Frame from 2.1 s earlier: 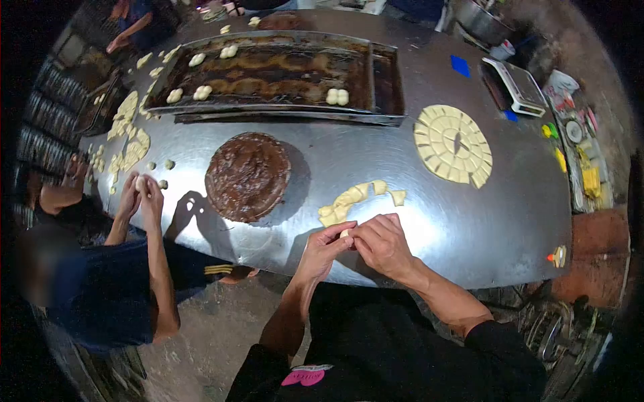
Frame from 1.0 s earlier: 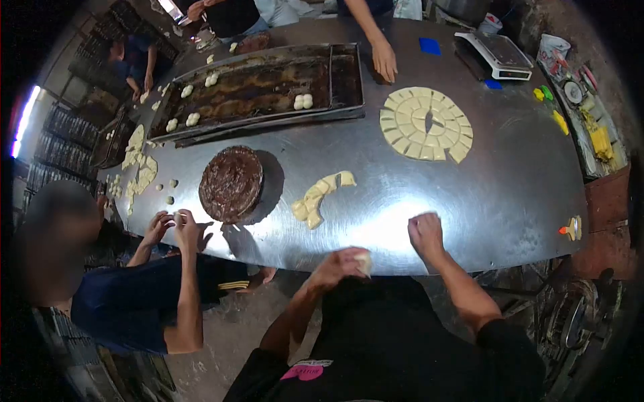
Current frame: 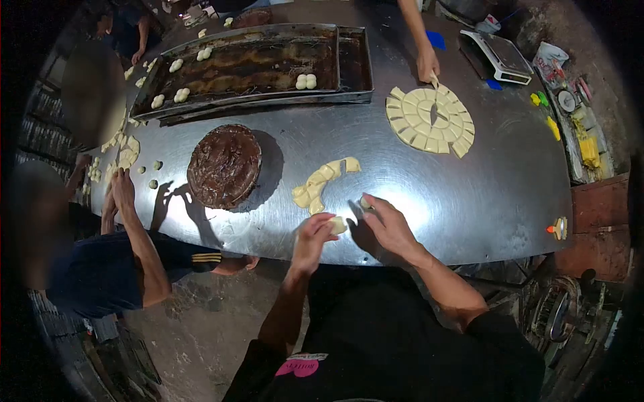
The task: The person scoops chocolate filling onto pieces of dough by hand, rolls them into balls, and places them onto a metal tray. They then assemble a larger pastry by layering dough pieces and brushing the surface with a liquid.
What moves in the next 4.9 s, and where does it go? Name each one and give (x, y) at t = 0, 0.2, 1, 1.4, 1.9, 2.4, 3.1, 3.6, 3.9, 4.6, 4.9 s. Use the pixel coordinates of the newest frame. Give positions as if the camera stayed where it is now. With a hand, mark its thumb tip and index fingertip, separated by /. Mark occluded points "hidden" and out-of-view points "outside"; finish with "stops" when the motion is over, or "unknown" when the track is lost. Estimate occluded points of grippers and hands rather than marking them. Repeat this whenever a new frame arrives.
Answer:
small filled dough ball: (337, 225) (372, 218) (228, 187) (225, 198) (270, 223) (274, 243) (275, 218) (401, 222) hidden hidden hidden
small filled dough ball: hidden hidden hidden hidden hidden hidden hidden hidden (322, 211) (328, 225) (328, 225)
left hand: (330, 223)/(333, 216) (366, 219)/(367, 210) (256, 243)/(254, 234) (242, 244)/(246, 236) (258, 233)/(256, 228) (268, 243)/(267, 234) (273, 222)/(280, 210) (323, 220)/(320, 207) (327, 214)/(324, 210) (291, 230)/(289, 219) (295, 228)/(299, 215)
right hand: (366, 218)/(367, 196) (372, 221)/(371, 207) (241, 186)/(225, 177) (229, 199)/(220, 193) (278, 223)/(267, 211) (271, 238)/(268, 233) (277, 222)/(275, 217) (414, 234)/(408, 228) (411, 213)/(411, 211) (404, 233)/(404, 225) (355, 183)/(352, 171)

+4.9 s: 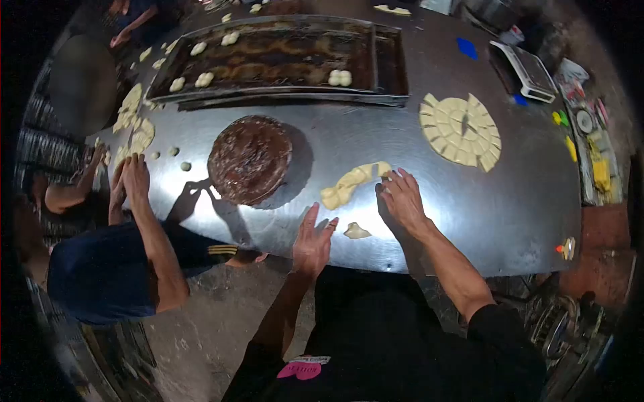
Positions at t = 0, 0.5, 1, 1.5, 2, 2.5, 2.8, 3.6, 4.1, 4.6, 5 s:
small filled dough ball: (356, 231) (356, 231) (356, 231) (364, 235) (355, 212) (388, 218) (404, 230) (289, 184) (258, 186) (265, 203) (271, 219)
left hand: (325, 232)/(331, 219) (331, 234)/(339, 230) (364, 246)/(371, 239) (359, 232)/(359, 221) (346, 210)/(350, 207) (373, 214)/(379, 209) (400, 228)/(400, 218) (309, 240)/(300, 223) (271, 238)/(270, 227) (275, 239)/(279, 230) (265, 226)/(268, 219)
right hand: (390, 190)/(387, 178) (342, 241)/(330, 230) (374, 243)/(368, 234) (401, 238)/(391, 220) (376, 222)/(359, 203) (424, 214)/(412, 198) (411, 225)/(404, 215) (294, 188)/(286, 162) (265, 182)/(251, 178) (252, 193)/(238, 192) (279, 219)/(261, 209)

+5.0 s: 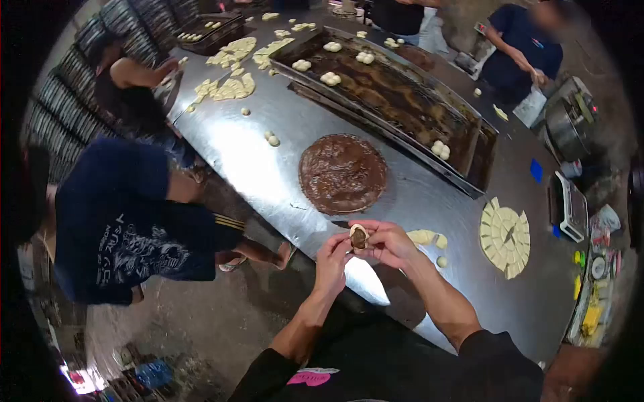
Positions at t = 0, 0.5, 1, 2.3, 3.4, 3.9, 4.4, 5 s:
small filled dough ball: (358, 237) (386, 260) (356, 234) (389, 253) (459, 298) (452, 311) (434, 276) hidden
small filled dough ball: hidden hidden hidden hidden (393, 243) (393, 243) (393, 243) (362, 238)
left hand: (347, 240)/(351, 235) (373, 264)/(372, 254) (350, 239)/(348, 233) (380, 251)/(388, 242) (432, 297)/(433, 286) (431, 312)/(436, 298) (430, 275)/(431, 270) (397, 243)/(396, 233)
right hand: (367, 241)/(352, 225) (395, 268)/(394, 249) (362, 242)/(362, 231) (398, 260)/(400, 253) (455, 304)/(458, 302) (453, 308)/(455, 303) (438, 273)/(434, 269) (438, 310)/(438, 309)

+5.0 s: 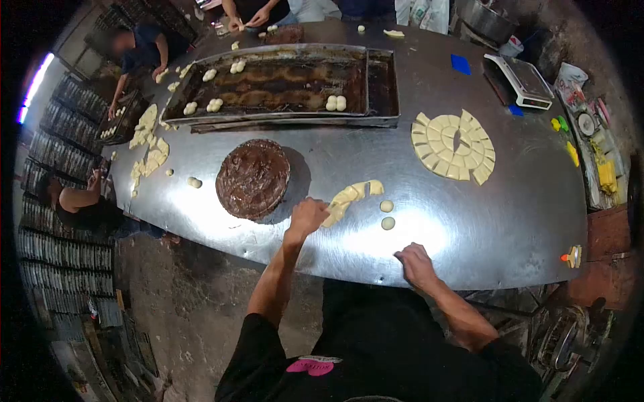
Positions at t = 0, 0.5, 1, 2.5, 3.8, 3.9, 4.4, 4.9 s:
small filled dough ball: (295, 225) (273, 233) (264, 238) (357, 222) (246, 219) (252, 223) (291, 235) (265, 237)
strip of cut dough pieces: (348, 196) (333, 207) (346, 195) stops
left hand: (327, 212)/(323, 204) (274, 230)/(269, 230) (266, 238)/(265, 235) (358, 227)/(357, 217) (248, 238)/(252, 229) (248, 234)/(252, 226) (289, 242)/(286, 236) (260, 244)/(260, 232)
right hand: (403, 257)/(402, 255) (428, 222)/(428, 220) (398, 225)/(402, 211) (362, 226)/(359, 218) (246, 216)/(239, 212) (253, 220)/(244, 215) (300, 240)/(289, 222) (266, 233)/(265, 227)

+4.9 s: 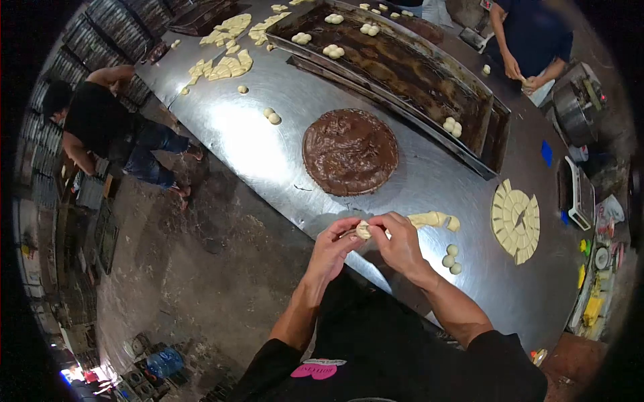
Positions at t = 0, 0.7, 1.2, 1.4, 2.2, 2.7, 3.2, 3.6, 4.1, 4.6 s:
small filled dough ball: (363, 230) (393, 231) (443, 268) (465, 285) (467, 273) (467, 265) (456, 260) hidden hidden hidden
left hand: (354, 234)/(356, 221) (393, 222)/(401, 218) (452, 277)/(455, 268) (438, 294)/(437, 284) (416, 286)/(414, 280) (457, 256)/(470, 242) (455, 268)/(474, 246) (445, 255)/(453, 231) (400, 237)/(400, 227) (340, 238)/(337, 240)
right hand: (372, 229)/(373, 222) (407, 235)/(413, 228) (462, 282)/(466, 281) (472, 297)/(474, 296) (474, 294)/(474, 294) (480, 268)/(489, 260) (462, 275)/(478, 250) (464, 275)/(481, 255) (444, 286)/(448, 279) (464, 255)/(461, 257)

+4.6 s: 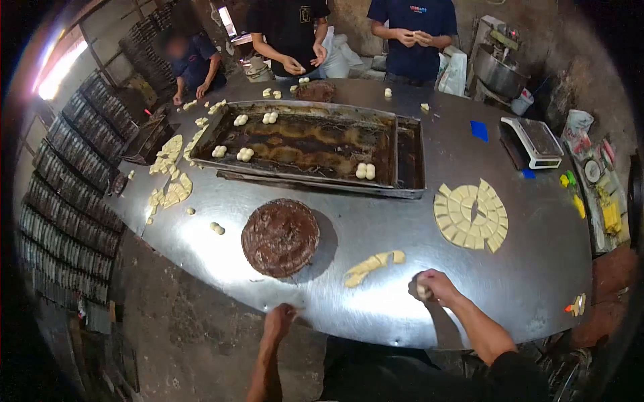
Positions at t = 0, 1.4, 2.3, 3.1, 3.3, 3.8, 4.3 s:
small filled dough ball: (424, 292) (328, 166) stops
small filled dough ball: hidden (404, 294) (274, 259) (322, 291) (336, 304) (306, 301) (327, 296)
left hand: (292, 310)/(293, 312) (399, 298)/(398, 289) (275, 323)/(274, 314) (310, 299)/(312, 293) (331, 310)/(327, 300) (301, 308)/(302, 294) (324, 297)/(332, 286)
right hand: (419, 279)/(418, 282) (407, 297)/(408, 289) (276, 273)/(266, 265) (327, 301)/(321, 280) (347, 311)/(338, 299) (308, 303)/(300, 293) (329, 298)/(329, 294)

